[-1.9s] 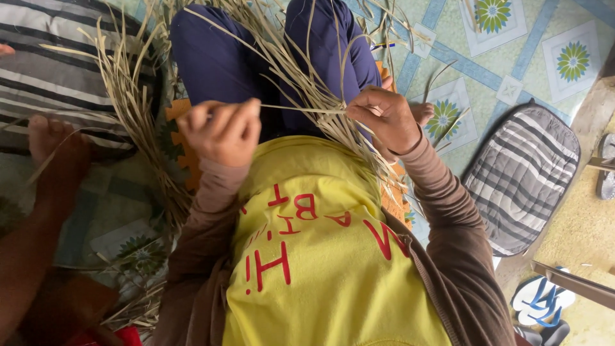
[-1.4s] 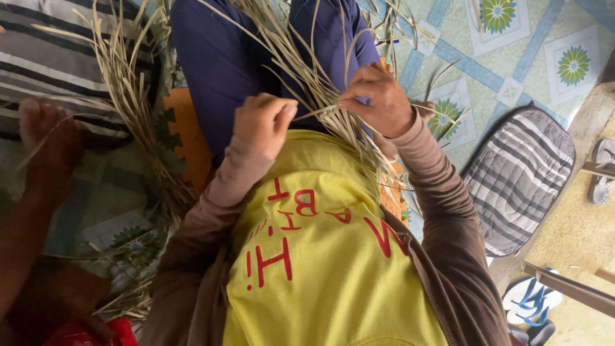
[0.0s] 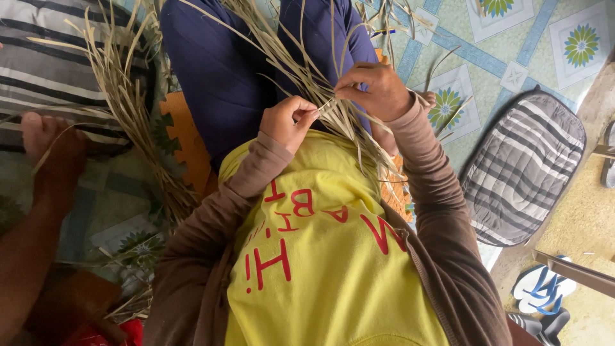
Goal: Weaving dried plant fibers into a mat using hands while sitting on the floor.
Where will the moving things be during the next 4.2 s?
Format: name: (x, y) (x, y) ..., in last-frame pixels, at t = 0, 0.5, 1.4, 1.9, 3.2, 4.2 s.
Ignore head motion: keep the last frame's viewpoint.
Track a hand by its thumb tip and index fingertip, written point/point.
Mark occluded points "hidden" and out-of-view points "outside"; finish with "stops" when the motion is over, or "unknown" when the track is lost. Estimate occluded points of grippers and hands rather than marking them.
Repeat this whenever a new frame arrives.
left hand: (316, 115)/(312, 112) (315, 115)/(314, 104) (320, 109)/(317, 102) (315, 109)/(315, 104) (321, 97)/(317, 100) (316, 102)/(316, 100)
right hand: (338, 94)/(339, 90) (337, 99)/(339, 95) (339, 96)/(342, 92) (415, 50)/(417, 48) (331, 101)/(324, 97) (323, 98)/(320, 107)

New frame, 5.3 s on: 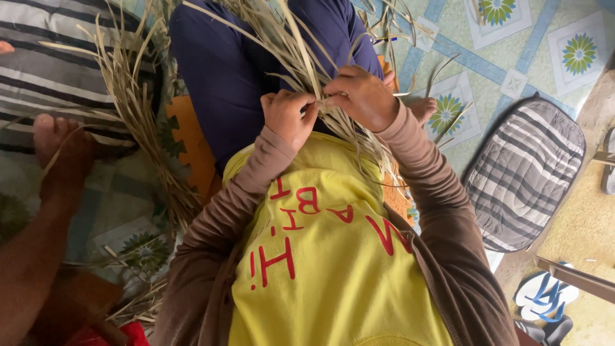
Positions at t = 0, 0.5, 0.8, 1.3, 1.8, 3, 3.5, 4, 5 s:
left hand: (314, 105)/(313, 103) (318, 103)/(316, 103) (322, 103)/(317, 103) (318, 101)/(315, 103) (319, 98)/(319, 104) stops
right hand: (331, 101)/(331, 95) (322, 91)/(326, 89) (320, 89)/(323, 86) (321, 95)/(328, 92) (324, 91)/(322, 92) (336, 109)/(337, 106) (336, 116)/(337, 112) (334, 96)/(335, 92) (333, 114)/(345, 115)

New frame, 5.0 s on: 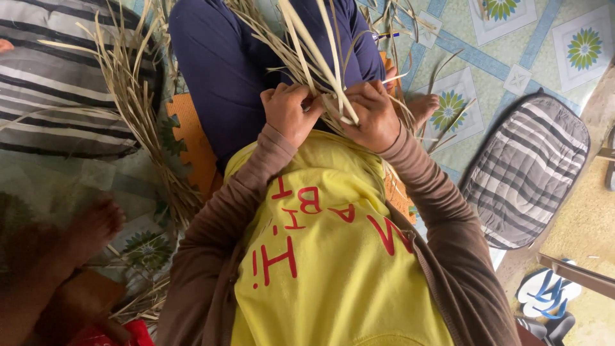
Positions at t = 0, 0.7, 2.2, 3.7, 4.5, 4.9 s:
left hand: (323, 96)/(311, 106) (319, 98)/(317, 97) (322, 100)/(321, 93) (320, 93)/(316, 96) (324, 94)/(317, 106) (335, 95)/(319, 110)
right hand: (333, 111)/(345, 112) (336, 122)/(336, 121) (336, 84)/(345, 87) (338, 104)/(332, 100) (334, 109)/(354, 113) (340, 96)/(343, 97)

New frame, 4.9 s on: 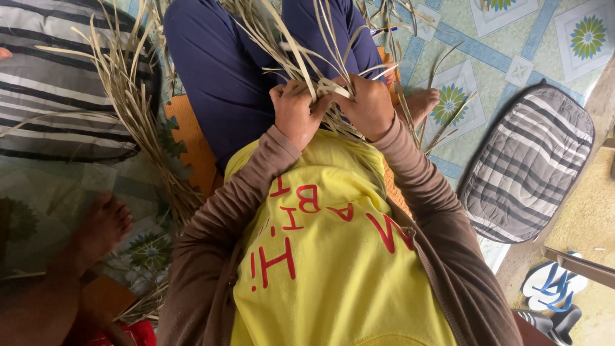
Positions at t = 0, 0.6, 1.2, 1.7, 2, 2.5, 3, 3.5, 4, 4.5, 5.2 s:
left hand: (333, 92)/(317, 109) (326, 96)/(320, 93) (325, 97)/(318, 94) (321, 98)/(318, 96) (321, 98)/(322, 92) (326, 92)/(318, 100) (329, 94)/(321, 93) (330, 91)/(321, 99) (325, 95)/(317, 96) (327, 98)/(314, 107) (321, 96)/(307, 107)
right hand: (337, 93)/(341, 95) (334, 81)/(351, 88) (334, 87)/(343, 83) (341, 100)/(341, 91) (338, 101)/(343, 92) (348, 94)/(354, 84) (338, 105)/(352, 103) (328, 101)/(340, 88) (596, 109)/(586, 73) (345, 87)/(348, 93) (332, 133)/(334, 132)

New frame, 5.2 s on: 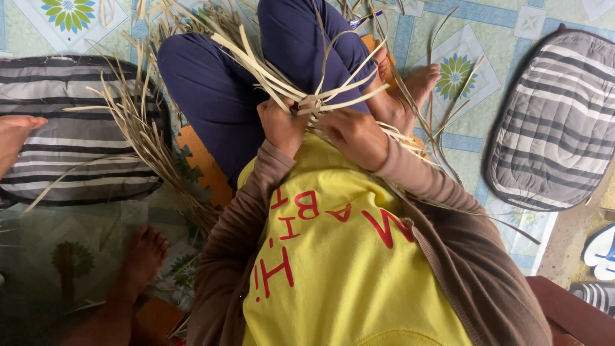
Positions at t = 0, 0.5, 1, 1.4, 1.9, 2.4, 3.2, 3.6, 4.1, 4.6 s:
partly woven bunch of dried fiber strips: (309, 107) (313, 109) (308, 108) (312, 107) (310, 107) (309, 109) (321, 109) (321, 110) (326, 105) (326, 106)
left hand: (312, 97)/(301, 111) (310, 97)/(301, 117) (300, 87)/(296, 86) (175, 53)/(195, 52) (302, 110)/(292, 124) (301, 108)/(299, 121) (311, 113)/(300, 119) (308, 113)/(299, 119) (313, 105)/(307, 109) (317, 138)/(325, 113)
right hand: (325, 133)/(327, 131) (319, 123)/(319, 106) (313, 127)/(321, 116) (324, 121)/(329, 116) (314, 123)/(321, 115) (308, 116)/(309, 111) (393, 78)/(397, 77) (427, 53)/(425, 53) (326, 132)/(345, 78) (315, 124)/(334, 134)

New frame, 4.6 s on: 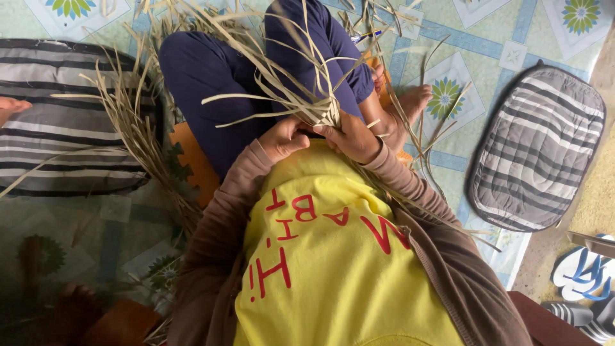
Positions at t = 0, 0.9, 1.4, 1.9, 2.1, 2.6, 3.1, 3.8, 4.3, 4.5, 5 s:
partly woven bunch of dried fiber strips: (325, 111) (318, 98) (316, 98) (305, 94) (305, 88) (304, 89) (303, 85) (297, 90) (304, 95) stops
left hand: (314, 142)/(323, 119) (222, 46)/(232, 49) (319, 105)/(297, 105) (298, 91)/(287, 97) (302, 89)/(290, 95) (300, 88)/(287, 99) (300, 85)/(291, 96) (288, 97)/(281, 83) (305, 81)/(294, 77) (306, 79)/(301, 85) (308, 81)/(298, 77)
right hand: (313, 128)/(330, 139) (313, 107)/(314, 133) (309, 114)/(315, 134) (404, 92)/(417, 86) (381, 168)/(386, 164) (396, 173)/(416, 156) (305, 113)/(317, 67) (315, 107)/(314, 98) (317, 108)/(314, 105) (318, 107)/(318, 111) (311, 117)/(317, 115)

